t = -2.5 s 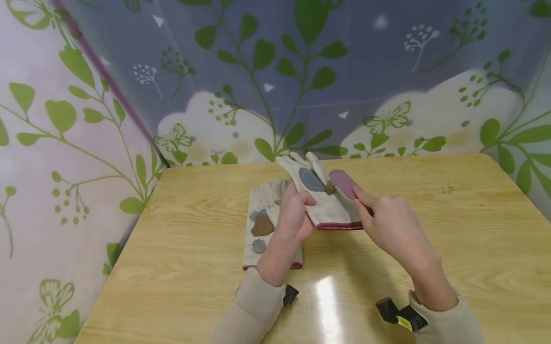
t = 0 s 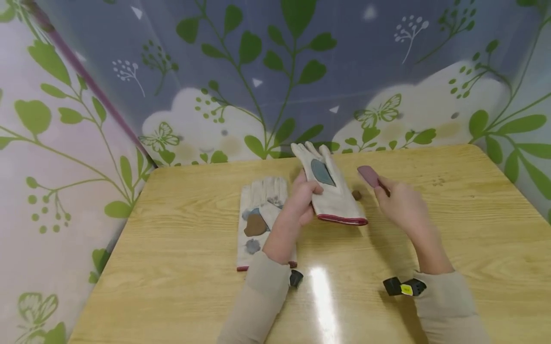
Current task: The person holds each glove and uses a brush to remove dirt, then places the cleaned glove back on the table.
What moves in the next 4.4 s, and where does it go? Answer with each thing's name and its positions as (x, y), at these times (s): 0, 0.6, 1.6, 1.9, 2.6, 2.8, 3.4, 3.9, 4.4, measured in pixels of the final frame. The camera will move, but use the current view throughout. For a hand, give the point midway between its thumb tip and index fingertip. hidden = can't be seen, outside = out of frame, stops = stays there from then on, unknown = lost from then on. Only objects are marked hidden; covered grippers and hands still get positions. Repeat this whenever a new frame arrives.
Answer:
white work glove with red cuff trim: (330, 186) (344, 169) (341, 169) (346, 170) (364, 163) (347, 169) (316, 163) (305, 164) (285, 161)
purple scrub brush: (371, 179) hidden (417, 131) (431, 132) (435, 140) (385, 151) (319, 186) (311, 195) (315, 188)
left hand: (317, 173) (321, 160) (328, 175) (332, 175) (326, 161) (345, 165) (300, 157) (293, 158) (280, 154)

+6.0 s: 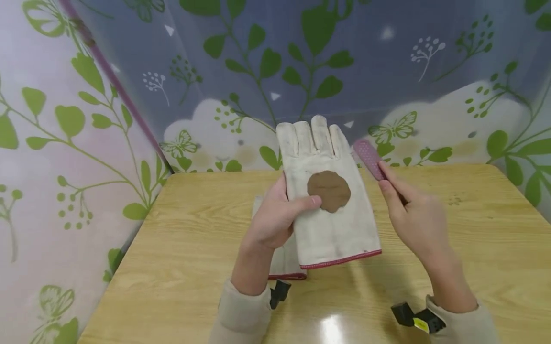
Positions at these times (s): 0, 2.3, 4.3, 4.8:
white work glove with red cuff trim: (328, 193) (317, 192) stops
purple scrub brush: (372, 162) (324, 188) hidden hidden
left hand: (314, 179) (296, 179) (288, 176) (290, 179)
right hand: (373, 176) (339, 195) unknown

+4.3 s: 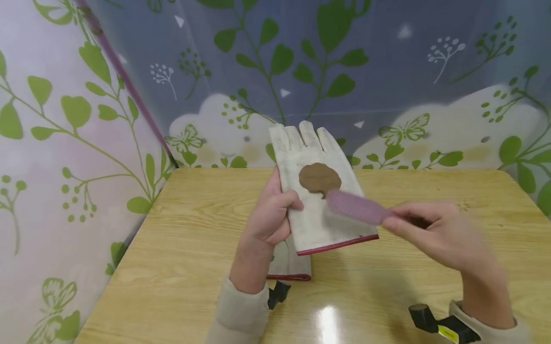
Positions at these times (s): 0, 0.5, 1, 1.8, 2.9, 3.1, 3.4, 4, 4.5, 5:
white work glove with red cuff trim: (323, 189) (324, 192) (323, 191) (312, 181) (306, 176) (294, 173) (286, 165) (294, 168) (315, 178) (320, 181)
purple scrub brush: hidden hidden (362, 196) (343, 215) (339, 199) (339, 206) (325, 200) (330, 195) (368, 170) (370, 174)
left hand: (298, 176) (300, 179) (298, 178) (291, 173) (283, 170) (279, 169) (277, 168) (278, 168) (292, 173) (294, 174)

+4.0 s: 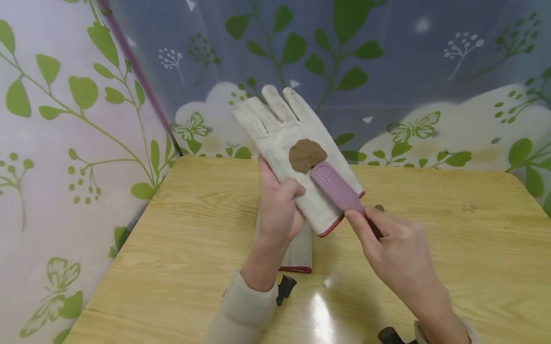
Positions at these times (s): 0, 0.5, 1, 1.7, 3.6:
white work glove with red cuff trim: (303, 161) (324, 172) (328, 175) (314, 174) (345, 187)
purple scrub brush: (338, 189) (378, 166) (380, 170) (348, 194) (361, 189)
left hand: (286, 160) (300, 166) (302, 166) (293, 165) (327, 182)
right hand: (348, 217) (380, 200) (378, 207) (362, 222) (370, 217)

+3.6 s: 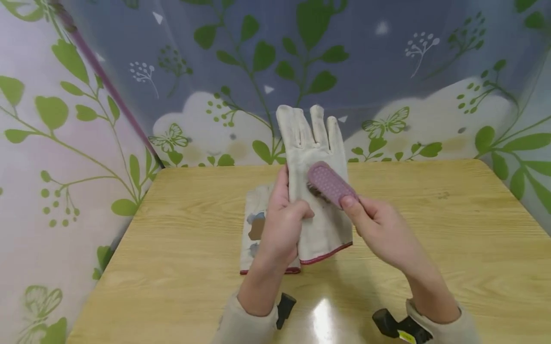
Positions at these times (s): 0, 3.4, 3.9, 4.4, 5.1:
white work glove with red cuff trim: (319, 186) (302, 182) stops
purple scrub brush: (334, 187) (319, 181) (337, 174) (309, 193) (318, 187)
left hand: (301, 182) (290, 180) stops
right hand: (344, 213) (334, 206) (335, 203) (316, 214) (328, 208)

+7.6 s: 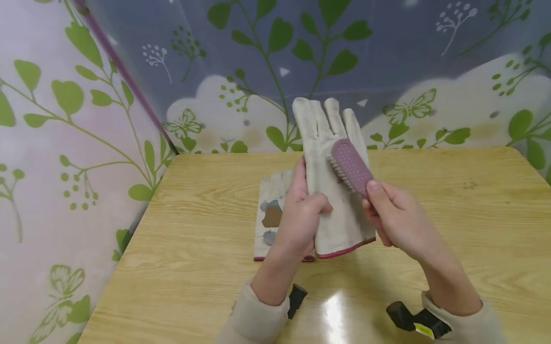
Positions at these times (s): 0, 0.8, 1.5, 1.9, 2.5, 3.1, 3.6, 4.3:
white work glove with red cuff trim: (336, 179) (334, 179) (330, 180) (326, 175) (323, 172) (327, 175) (324, 174) (329, 174)
purple scrub brush: (354, 169) (356, 167) (358, 165) (363, 170) (373, 168) (383, 166) (349, 186) (376, 168)
left hand: (317, 175) (316, 174) (313, 173) (309, 170) stops

